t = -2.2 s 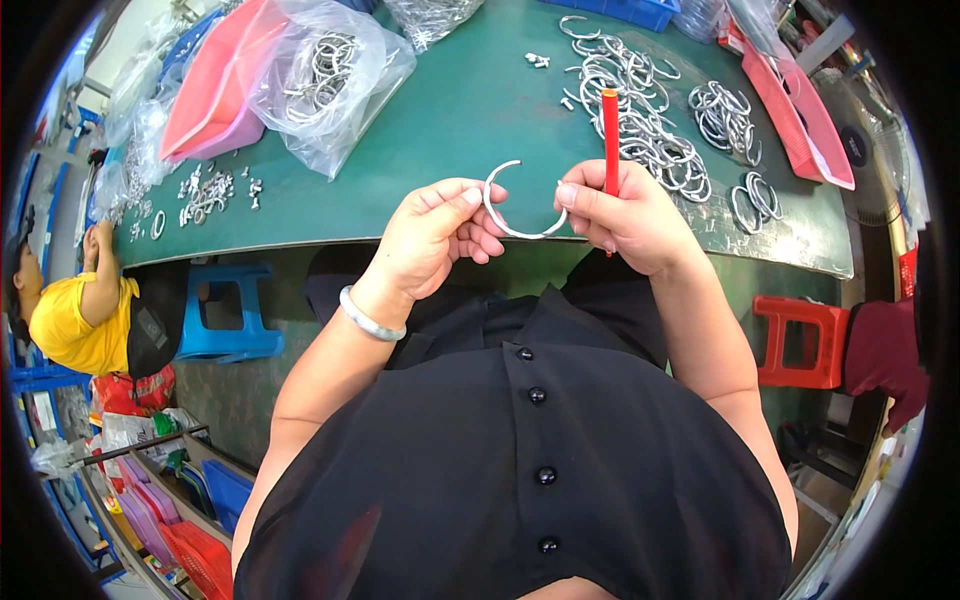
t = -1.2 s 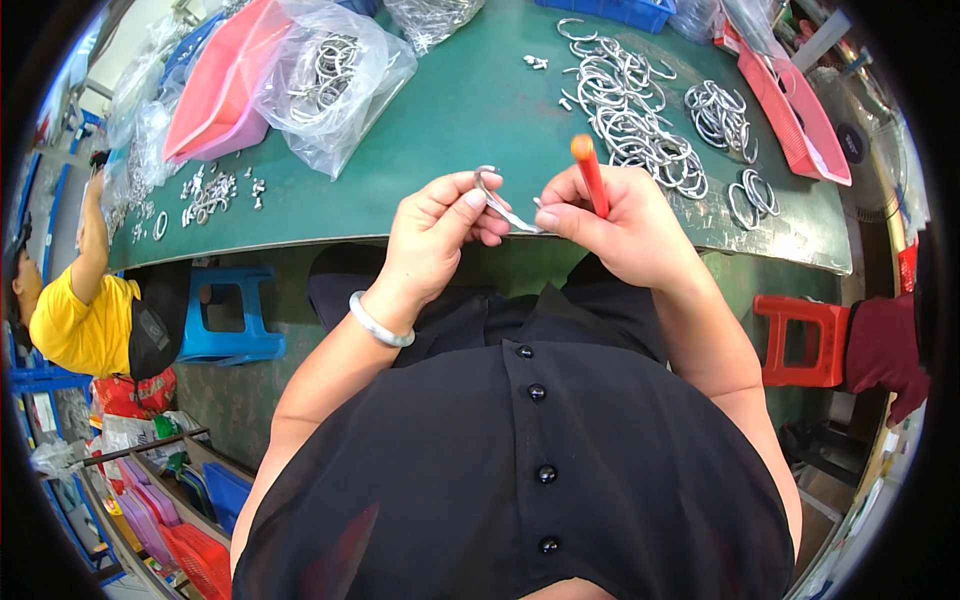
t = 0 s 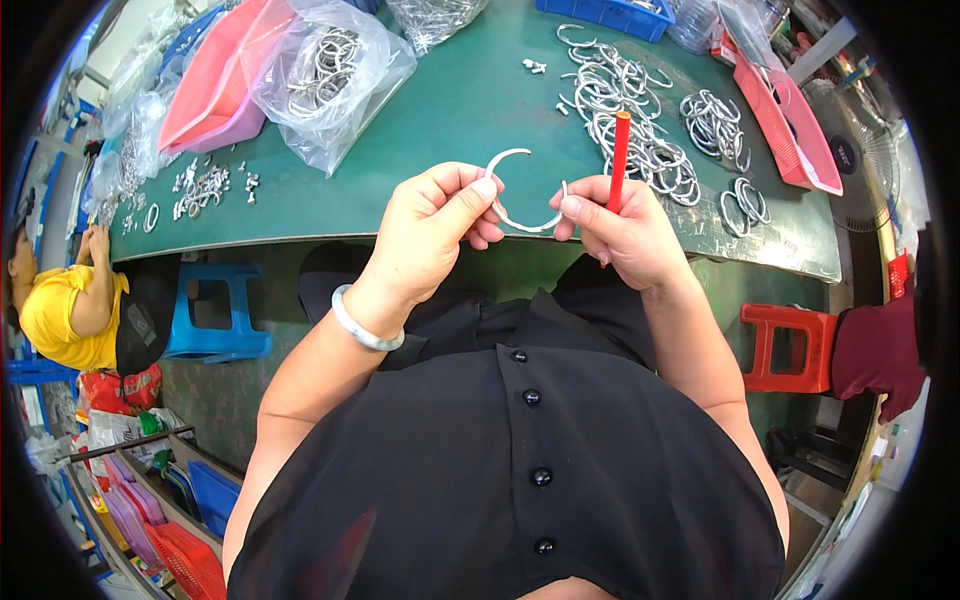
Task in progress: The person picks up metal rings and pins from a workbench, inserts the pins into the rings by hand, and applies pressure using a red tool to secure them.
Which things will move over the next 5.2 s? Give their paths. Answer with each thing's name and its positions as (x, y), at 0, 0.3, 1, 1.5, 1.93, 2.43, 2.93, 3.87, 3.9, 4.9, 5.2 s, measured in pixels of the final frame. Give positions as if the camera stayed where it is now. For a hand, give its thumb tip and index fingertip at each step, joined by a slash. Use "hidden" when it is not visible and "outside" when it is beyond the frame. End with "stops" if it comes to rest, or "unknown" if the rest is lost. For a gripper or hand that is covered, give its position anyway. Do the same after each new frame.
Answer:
red pencil: (618, 180) (610, 183) (621, 179) (613, 205) (640, 197) (690, 197) (671, 135) (653, 127) (668, 120) (662, 97) (663, 96)
open silver metal ring: (525, 219) (522, 221) (523, 218) (452, 208) (443, 202) (336, 80) hidden hidden hidden hidden hidden
left hand: (488, 181)/(499, 187) (482, 178)/(494, 192) (479, 179)/(497, 189) (473, 166)/(489, 172) (469, 164)/(484, 169) (326, 50)/(333, 55) (397, 66)/(389, 58) (534, 173)/(539, 181) (533, 174)/(539, 183) unknown
right hand: (568, 199)/(557, 206) (564, 201)/(555, 210) (567, 199)/(558, 208) (551, 227)/(548, 217) (580, 213)/(571, 206) (640, 196)/(630, 189) (674, 149)/(674, 141) (675, 139)/(674, 136) (680, 137)/(680, 133) (659, 114)/(661, 110) (651, 113)/(652, 105)

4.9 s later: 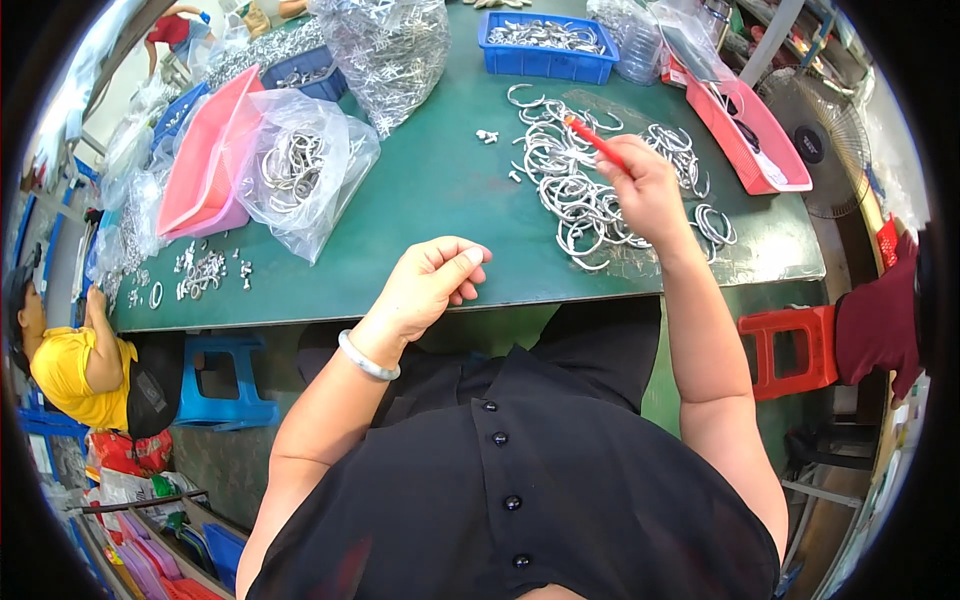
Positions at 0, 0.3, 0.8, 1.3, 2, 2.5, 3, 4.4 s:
red pencil: (605, 148) (606, 146) (643, 155) (526, 330) (570, 220) (553, 204) (544, 195) (530, 197)
open silver metal ring: hidden hidden hidden (494, 283) (486, 278) (470, 266) (465, 257) (453, 261)
right hand: (603, 166)/(606, 161) (597, 166)/(598, 158) (619, 182)/(617, 177) (557, 279)/(541, 276) (525, 243)/(523, 253) (509, 226)/(507, 238) (502, 217)/(501, 230) (486, 220)/(488, 232)

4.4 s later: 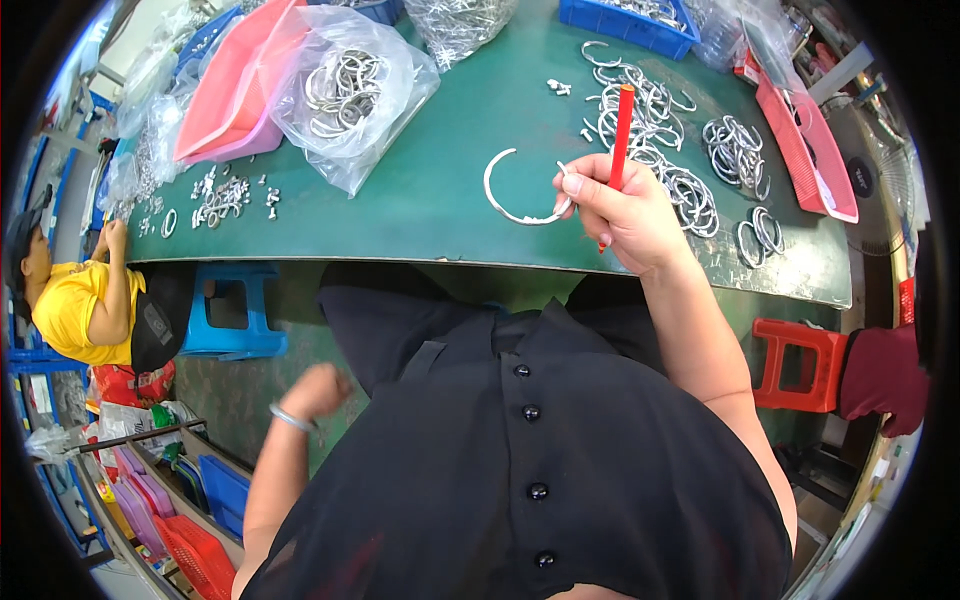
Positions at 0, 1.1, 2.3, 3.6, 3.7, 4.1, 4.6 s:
red pencil: (618, 162) (604, 133) (624, 181) (632, 129) (631, 129) (622, 131) (615, 189)
open silver metal ring: (522, 214) (510, 187) (517, 184) (543, 180) (541, 181) (533, 180) (476, 198)
left hand: (350, 393)/(345, 396) (475, 156)/(489, 159) (483, 162)/(509, 159) (506, 172)/(527, 187) (504, 171)/(524, 187) (499, 166)/(523, 176) (488, 156)/(505, 162)
right hand: (567, 177)/(565, 189) (555, 151)/(540, 160) (558, 184)/(557, 155) (583, 129)/(580, 157) (582, 129)/(580, 158) (570, 138)/(569, 161) (557, 201)/(557, 195)

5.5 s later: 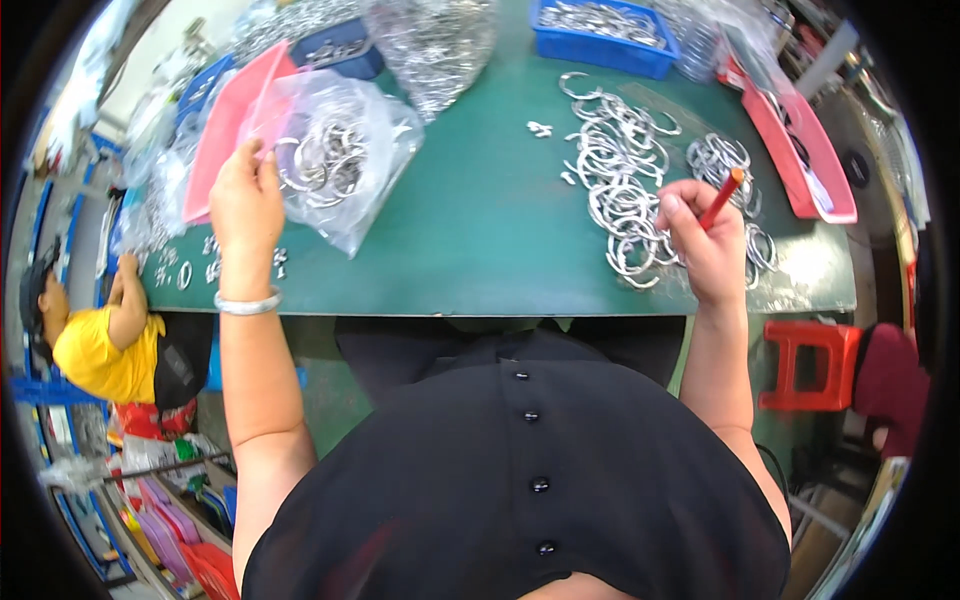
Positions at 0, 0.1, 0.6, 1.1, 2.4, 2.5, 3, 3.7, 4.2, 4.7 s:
red pencil: (717, 206) (732, 202) (681, 212) (694, 235) (703, 234) (700, 233) (701, 218) (659, 205) (659, 210) (650, 208)
open silver metal ring: hidden hidden hidden hidden hidden hidden (633, 240) (564, 244) (558, 245) (554, 245)
left hand: (265, 154)/(261, 139) (280, 149)/(274, 128) (575, 199)/(561, 196) (596, 189)/(579, 196) (604, 185)/(593, 187) (621, 191)/(610, 191) (608, 258)/(617, 246) (525, 219)/(548, 221) (514, 219)/(542, 223) (510, 221)/(539, 223)
right hand: (668, 200)/(662, 203) (690, 195)/(684, 195) (675, 222)/(677, 211) (688, 242)/(691, 231) (693, 238)/(693, 226) (690, 235)/(690, 225) (652, 222)/(646, 241) (611, 214)/(600, 232) (608, 217)/(590, 226) (601, 216)/(584, 224)

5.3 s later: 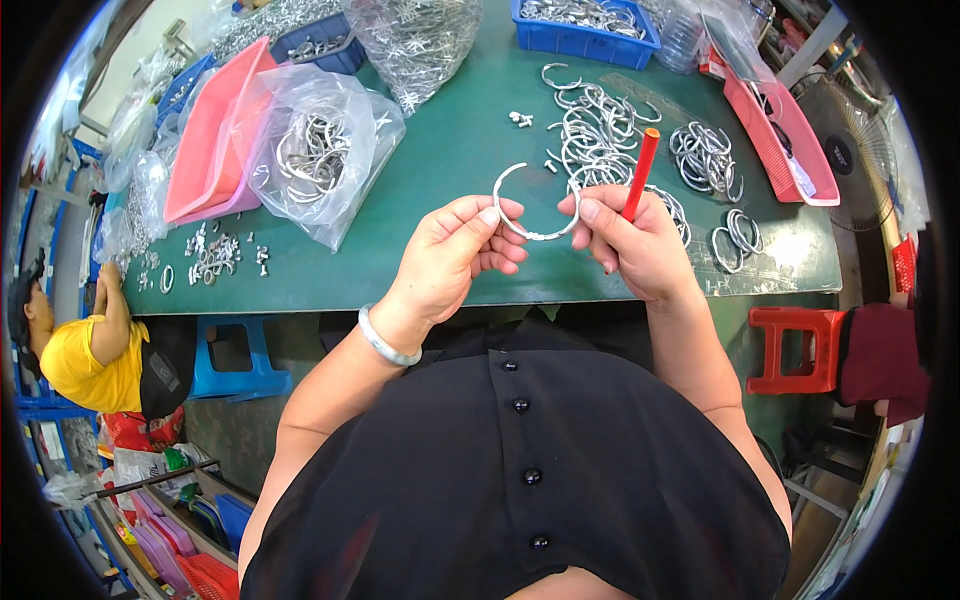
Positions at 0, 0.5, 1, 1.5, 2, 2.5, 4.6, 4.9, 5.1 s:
red pencil: (636, 192) (633, 190) (630, 187) (616, 189) (676, 216) (603, 269) (602, 271) (602, 273) (609, 265)
open silver metal ring: (535, 232) (533, 234) (536, 237) (545, 255) (536, 268) (532, 276) stops
left hand: (491, 208)/(520, 211) (493, 208)/(520, 209) (490, 200)/(507, 213) (505, 210)/(519, 233) (507, 235)/(513, 257) stops

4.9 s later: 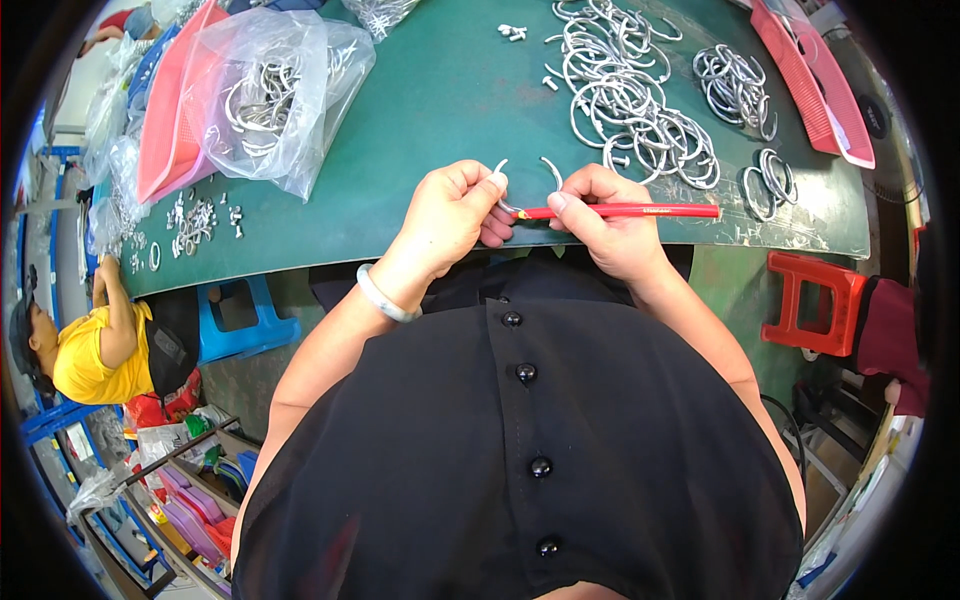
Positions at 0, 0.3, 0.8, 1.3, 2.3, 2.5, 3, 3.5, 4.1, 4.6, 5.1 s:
red pencil: (615, 211) (623, 204) (669, 187) (685, 179) (618, 236) (628, 228) (681, 181) (657, 186) (651, 207) (629, 219) (653, 195)
open silver metal ring: (530, 213) (529, 213) (523, 199) (511, 194) (525, 208) (525, 209) (525, 202) (535, 202) (538, 193) (519, 196) (532, 206)
left hand: (500, 175)/(504, 199) (500, 174)/(505, 198) (477, 159)/(487, 187) (460, 150)/(470, 180) (481, 163)/(491, 193) (481, 163)/(491, 193) (477, 157)/(487, 188) (485, 166)/(494, 192) (484, 173)/(503, 165) (478, 165)/(514, 165) (472, 164)/(509, 166)
right hand: (556, 199)/(565, 208) (569, 187)/(573, 199) (709, 145)/(638, 184) (741, 143)/(651, 175) (554, 228)/(565, 218) (563, 217)/(573, 211) (694, 154)/(632, 146) (612, 151)/(590, 137) (590, 185)/(592, 164) (561, 200)/(559, 176) (578, 174)/(583, 143)

